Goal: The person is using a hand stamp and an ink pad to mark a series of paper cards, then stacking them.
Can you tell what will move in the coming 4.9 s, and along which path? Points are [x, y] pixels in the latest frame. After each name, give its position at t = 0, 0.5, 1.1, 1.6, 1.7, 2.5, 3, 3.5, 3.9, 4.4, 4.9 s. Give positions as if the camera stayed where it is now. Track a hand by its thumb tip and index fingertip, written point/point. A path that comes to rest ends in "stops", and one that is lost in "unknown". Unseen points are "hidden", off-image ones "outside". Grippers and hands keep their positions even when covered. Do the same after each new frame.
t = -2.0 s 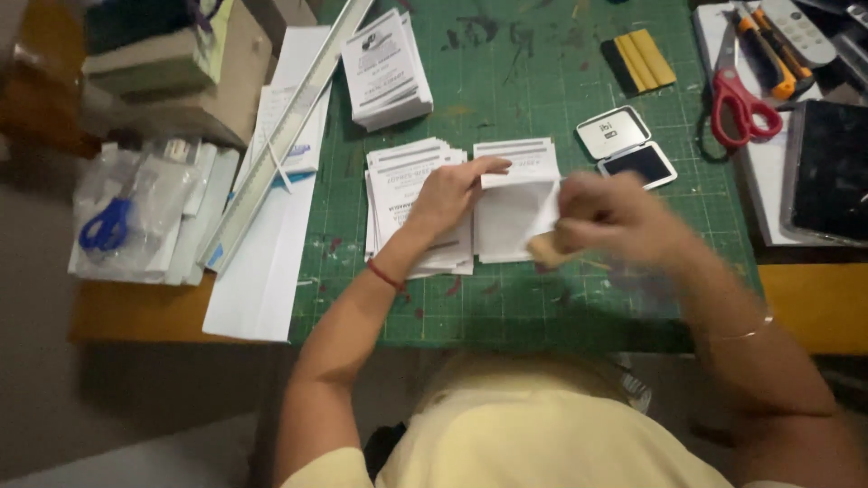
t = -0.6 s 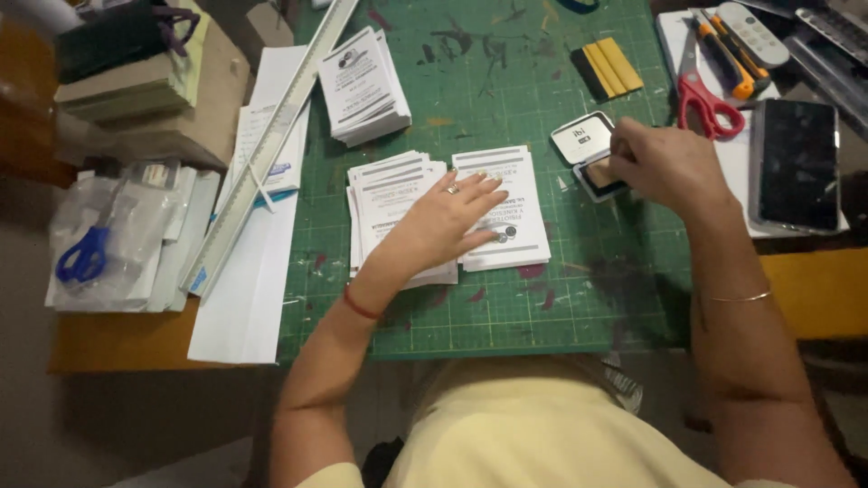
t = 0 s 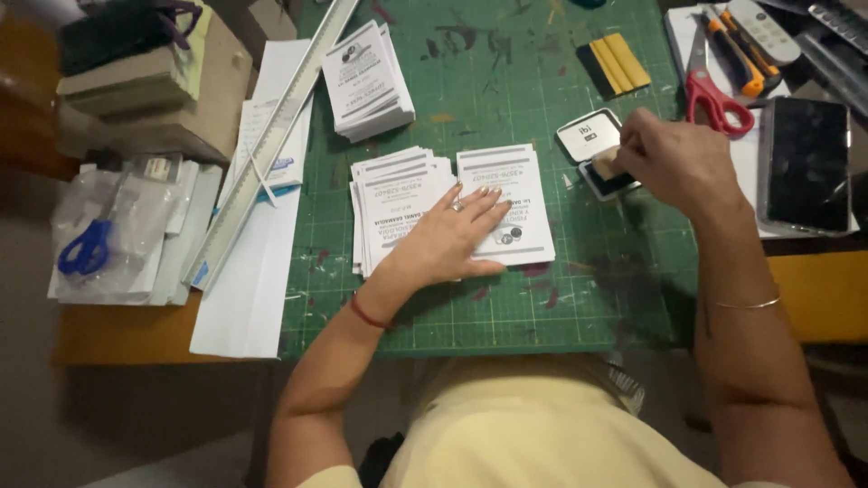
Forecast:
wooden hand stamp: [610, 164] [610, 170] [610, 171] [610, 170] [611, 164] [548, 212] [493, 240] [491, 238] [536, 222] [555, 187] [560, 175]
left hand: [504, 270]/[509, 204] [490, 225]/[502, 208] [511, 263]/[514, 202] [505, 250]/[513, 201] [505, 245]/[512, 201] [495, 195]/[498, 163] [495, 192]/[498, 159] [492, 192]/[496, 159] [492, 188]/[497, 160] [497, 245]/[501, 165] [479, 202]/[508, 177]
right hand: [615, 155]/[632, 145] [615, 162]/[625, 152] [617, 162]/[627, 155] [616, 161]/[628, 150] [616, 154]/[632, 143] [556, 206]/[568, 191] [498, 231]/[513, 229] [493, 227]/[510, 226] [532, 210]/[551, 209] [545, 187]/[556, 182] [563, 165]/[583, 157]

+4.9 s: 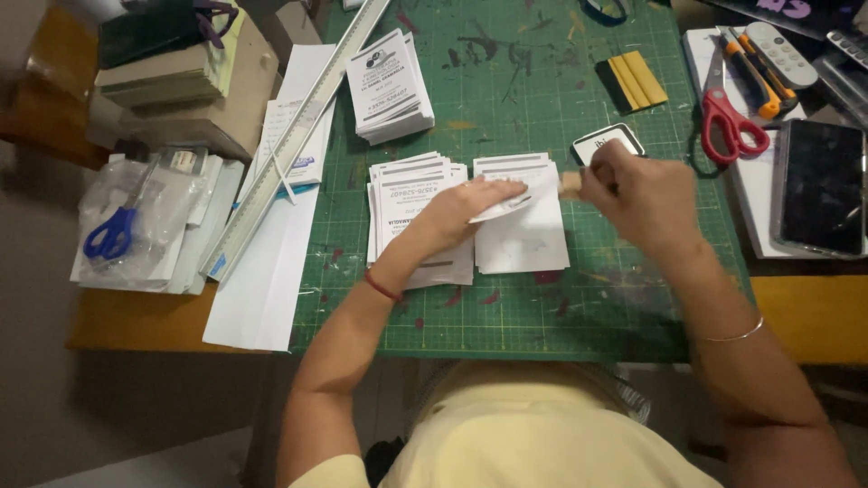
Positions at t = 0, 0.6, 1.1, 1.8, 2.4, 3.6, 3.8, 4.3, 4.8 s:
wooden hand stamp: [576, 184] [616, 161] [627, 159] [619, 184] [608, 173] stops
white printed folded card: [518, 217] [409, 213] [415, 219] stops
left hand: [494, 208]/[524, 184] [382, 217]/[413, 185] [355, 240]/[408, 195] [492, 244]/[509, 191] [514, 257]/[521, 205] [559, 236]/[561, 175] [593, 210]/[606, 125] [594, 202]/[596, 115] [587, 201]/[589, 121]
right hand: [579, 174]/[600, 167] [629, 144]/[646, 144] [638, 142]/[654, 143] [625, 173]/[639, 161] [611, 166]/[629, 155] [613, 161]/[641, 142] [614, 160]/[636, 146] [606, 160]/[620, 148] [619, 164]/[627, 152]

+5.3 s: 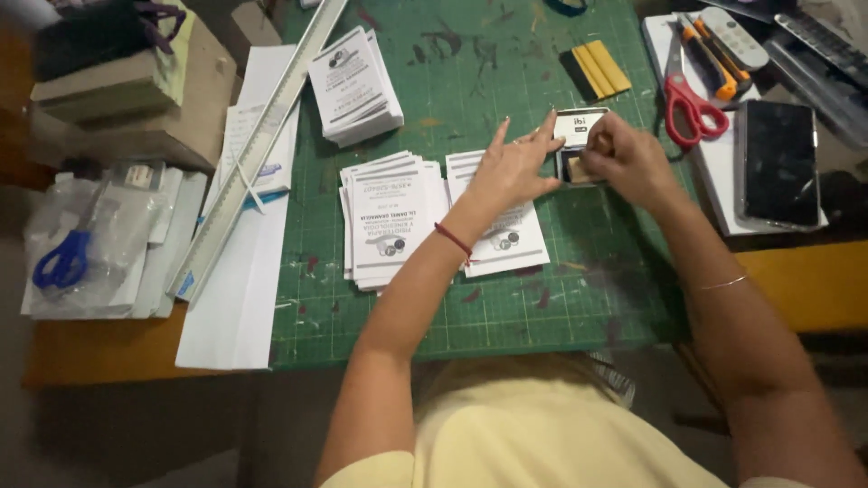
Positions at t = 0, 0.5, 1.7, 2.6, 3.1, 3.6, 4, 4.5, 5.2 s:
left hand: [561, 188]/[554, 111] [563, 187]/[555, 109] [563, 187]/[561, 110] [496, 286]/[503, 214] [497, 277]/[502, 211] [491, 248]/[500, 217] [515, 279]/[528, 226] [584, 463]/[704, 419] [487, 266]/[494, 195]
right hand: [583, 162]/[588, 145] [589, 158]/[593, 144] [589, 145]/[594, 132] [585, 155]/[588, 143] stops

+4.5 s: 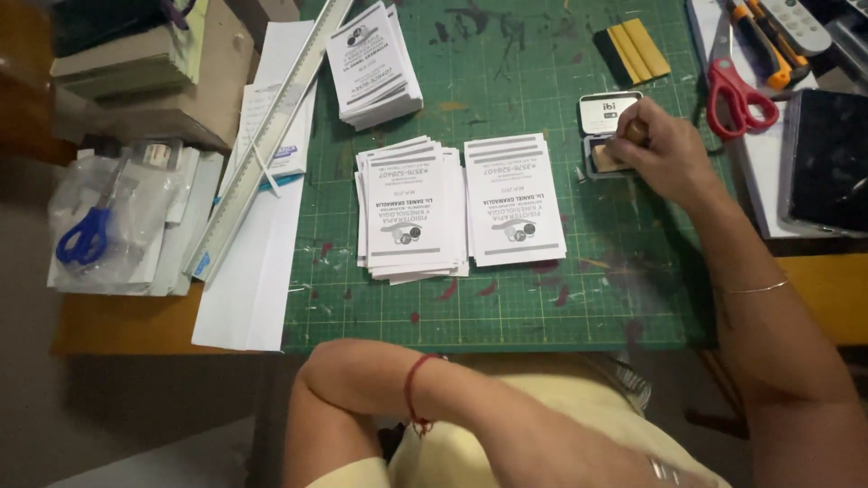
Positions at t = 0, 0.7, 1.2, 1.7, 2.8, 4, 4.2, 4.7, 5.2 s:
wooden hand stamp: [612, 155] [609, 154] [599, 163] [502, 230] [516, 230] [616, 152] [618, 149] [617, 149] [611, 152]
white printed folded card: [515, 203] [515, 203] [513, 196] [511, 195] [510, 203] [412, 223] stops
left hand: [597, 482]/[731, 443] [503, 260]/[514, 185] [496, 190]/[495, 147] [498, 187]/[496, 143] [480, 194]/[497, 147] [376, 223]/[401, 208] [382, 216]/[404, 190] [504, 256]/[520, 183] [508, 228]/[520, 183]
right hand: [614, 146]/[622, 133] [614, 148]/[620, 131] [610, 153]/[612, 138] [504, 229]/[509, 220] [517, 224]/[516, 212] [628, 132]/[633, 122] [628, 132]/[639, 118] [624, 132]/[634, 123] [618, 136]/[626, 126]

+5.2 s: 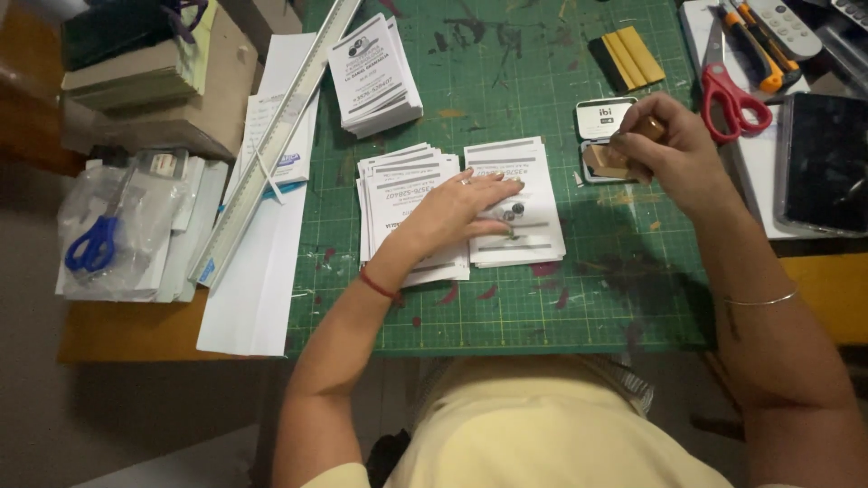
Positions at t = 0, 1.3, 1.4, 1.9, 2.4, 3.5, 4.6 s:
wooden hand stamp: [610, 157] [502, 234] [501, 235] [503, 234] [634, 133] [618, 133] [620, 144]
white printed folded card: [514, 203] [515, 197] [516, 197] [516, 198] [525, 198] [417, 224] [415, 227]
left hand: [510, 232]/[521, 188] [504, 174]/[508, 140] [503, 175]/[506, 142] [505, 178]/[507, 145] [502, 163]/[504, 132] [419, 246]/[430, 221] [511, 232]/[521, 181]
right hand: [617, 141]/[624, 131] [504, 231]/[503, 217] [504, 230]/[507, 218] [505, 236]/[509, 223] [663, 112]/[674, 98] [627, 125]/[631, 118] [625, 140]/[621, 127]

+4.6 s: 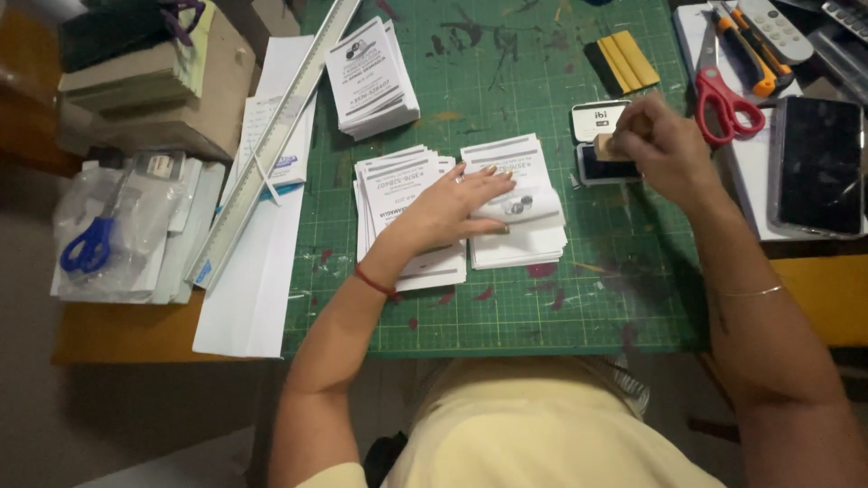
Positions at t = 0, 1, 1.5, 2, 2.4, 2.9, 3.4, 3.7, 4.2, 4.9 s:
wooden hand stamp: [614, 145] [516, 213] [510, 224] [646, 132] [631, 139] [620, 137] [607, 150] [611, 151] [612, 140] [606, 159]
white printed folded card: [513, 198] [508, 198] [509, 199] [505, 189] [398, 197] [416, 228] [409, 228] stops
left hand: [507, 233]/[516, 182] [491, 184]/[497, 146] [491, 187]/[497, 149] [471, 143]/[480, 126] [344, 171]/[361, 148] [382, 240]/[393, 225] [515, 254]/[522, 178] [501, 259]/[510, 181] [496, 230]/[505, 183] [481, 169]/[486, 174]
right hand: [619, 141]/[615, 127] [526, 209]/[520, 201] [516, 223]/[513, 208] [679, 107]/[688, 101] [655, 114]/[664, 108] [637, 124]/[634, 118] [608, 148]/[607, 128] [613, 147]/[614, 129] [619, 129]/[624, 121] [629, 143]/[618, 133]

